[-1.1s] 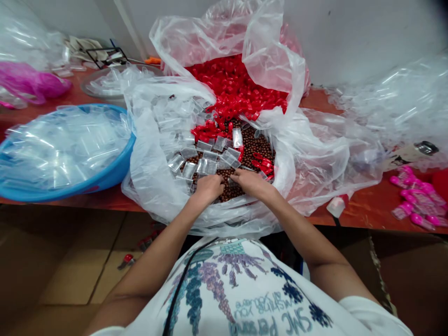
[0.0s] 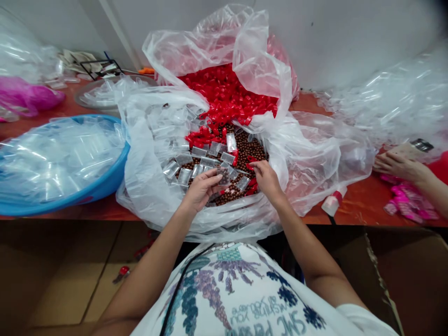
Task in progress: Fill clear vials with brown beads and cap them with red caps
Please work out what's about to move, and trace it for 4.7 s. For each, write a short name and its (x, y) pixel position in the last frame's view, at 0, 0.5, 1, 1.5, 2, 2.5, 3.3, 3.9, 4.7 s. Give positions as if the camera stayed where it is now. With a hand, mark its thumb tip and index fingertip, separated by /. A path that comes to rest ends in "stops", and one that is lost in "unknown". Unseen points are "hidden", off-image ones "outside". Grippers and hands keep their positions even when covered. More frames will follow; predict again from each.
clear vial: (225, 175) (225, 177) (232, 181) (233, 184) (234, 185) (233, 188) (235, 191) stops
red cap: (251, 167) (250, 167) (240, 170) (236, 178) (238, 178) (235, 180) (238, 183) stops
left hand: (223, 177)/(226, 170) (227, 180)/(228, 173) (234, 185)/(236, 177) (233, 186)/(236, 177) (233, 186)/(235, 178) (234, 188)/(236, 180) stops
right hand: (255, 168)/(248, 165) (250, 169)/(251, 167) (247, 173)/(251, 165) (242, 186)/(235, 177) (245, 179)/(241, 177) (241, 182)/(233, 178) (243, 184)/(236, 181) stops

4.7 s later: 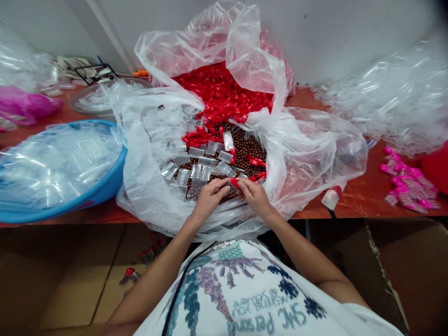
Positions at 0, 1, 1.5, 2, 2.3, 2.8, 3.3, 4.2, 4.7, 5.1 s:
clear vial: (232, 189) (233, 190) (224, 191) (226, 195) (227, 195) (225, 193) (227, 202) (224, 193) stops
red cap: (234, 183) (234, 181) (226, 181) (228, 183) (228, 186) (226, 183) (227, 193) (227, 188) stops
clear vial: hidden hidden hidden hidden hidden hidden hidden hidden (215, 170) (229, 169)
left hand: (230, 187)/(233, 180) (231, 183)/(234, 179) (222, 177)/(230, 171) (219, 176)/(230, 172) (225, 176)/(233, 174) (220, 175)/(229, 174) (224, 185)/(231, 181) (222, 184)/(221, 186) (212, 173)/(218, 171) (226, 172)/(227, 167)
right hand: (240, 183)/(233, 181) (227, 200)/(232, 177) (238, 187)/(238, 181) (220, 208)/(226, 174) (223, 205)/(225, 177) (223, 205)/(223, 178) (220, 211)/(223, 189) (242, 185)/(240, 181) (222, 182)/(221, 176) (230, 171)/(228, 164)

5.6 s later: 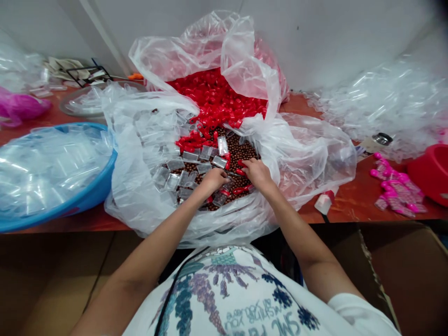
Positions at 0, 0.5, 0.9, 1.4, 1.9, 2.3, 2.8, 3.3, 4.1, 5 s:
red cap: hidden hidden hidden (240, 171) (244, 158) (225, 168) (222, 167) (228, 170) (226, 176) (225, 177)
left hand: (230, 182)/(228, 179) (237, 177)/(234, 171) (233, 176)/(232, 168) (222, 178)/(221, 165) (226, 183)/(227, 172) (227, 186)/(229, 175) (226, 187)/(227, 177) stops
right hand: (244, 168)/(242, 162) (247, 166)/(243, 160) (247, 169)/(245, 168) (244, 169)/(243, 165) (243, 163)/(240, 161) (232, 174)/(226, 169) (230, 174)/(226, 168) (234, 176)/(230, 164) (231, 185)/(227, 175) (228, 187)/(224, 175)

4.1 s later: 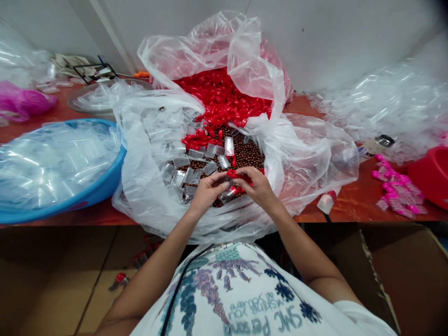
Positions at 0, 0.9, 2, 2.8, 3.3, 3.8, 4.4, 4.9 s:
clear vial: (230, 183) (230, 183) (225, 188) (220, 205) (217, 204) (217, 204) (217, 204) hidden
red cap: (232, 174) (231, 175) (227, 180) (220, 195) (220, 199) (220, 199) (220, 199) hidden
clear vial: (210, 168) (210, 168) (210, 168) (210, 168) (210, 168) (212, 170) (238, 174) (244, 163)
left hand: (231, 184)/(231, 173) (231, 187)/(230, 175) (221, 170)/(230, 171) (223, 176)/(222, 177) (225, 176)/(222, 170) (212, 176)/(212, 172) (236, 171)/(232, 169) (246, 165)/(241, 164)
right hand: (237, 182)/(233, 172) (235, 183)/(231, 172) (228, 196)/(233, 174) (221, 220)/(221, 190) (227, 185)/(229, 174) (231, 185)/(230, 184) (249, 178)/(245, 180) (262, 178)/(255, 175)

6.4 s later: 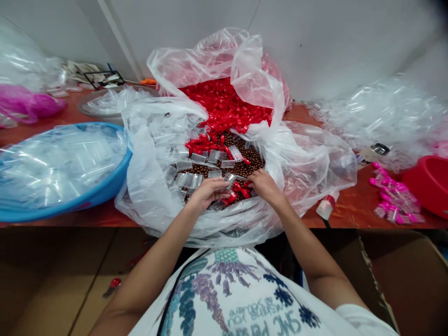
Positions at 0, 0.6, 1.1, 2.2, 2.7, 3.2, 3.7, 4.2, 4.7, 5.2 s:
clear vial: (230, 181) (235, 183) (235, 187) (228, 189) (231, 194) (232, 201) (224, 199) hidden hidden hidden
red cap: (246, 184) (240, 176) (239, 180) (230, 179) (233, 183) (233, 192) (230, 194) hidden hidden hidden
clear vial: (215, 174) (215, 174) (215, 174) (215, 174) (215, 174) (215, 174) (221, 175) (245, 171) (250, 168) (245, 172)
left hand: (230, 184)/(228, 181) (236, 190)/(236, 182) (238, 191)/(238, 182) (227, 172)/(233, 173) (229, 172)/(242, 182) (232, 183)/(237, 181) (222, 178)/(223, 172) (247, 175)/(246, 170) (257, 174)/(253, 167) (248, 179)/(245, 170)
right hand: (249, 185)/(249, 182) (244, 179)/(240, 174) (244, 184)/(238, 177) (239, 192)/(244, 183) (229, 204)/(235, 177) (230, 209)/(231, 187) (225, 216)/(227, 195) (254, 193)/(249, 188) (265, 188)/(259, 183) (262, 180)/(256, 177)

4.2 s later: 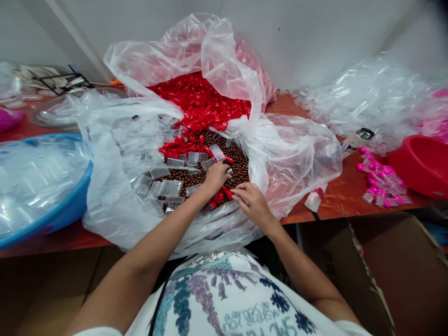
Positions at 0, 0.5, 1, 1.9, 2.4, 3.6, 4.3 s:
clear vial: (228, 172) (232, 168) (223, 175) (206, 186) (204, 189) (208, 201) (209, 203)
red cap: hidden hidden hidden (222, 185) (222, 187) (212, 189) (214, 188)
left hand: (231, 176)/(230, 171) (240, 174)/(236, 166) (228, 182)/(226, 172) (209, 190)/(207, 180) (208, 192)/(208, 180) (207, 179)/(221, 182) (204, 178)/(221, 180)
right hand: (235, 197)/(229, 191) (246, 190)/(240, 185) (243, 181)/(237, 179) (223, 189)/(227, 188) (231, 197)/(221, 195) (209, 207)/(208, 185) (210, 213)/(215, 184)

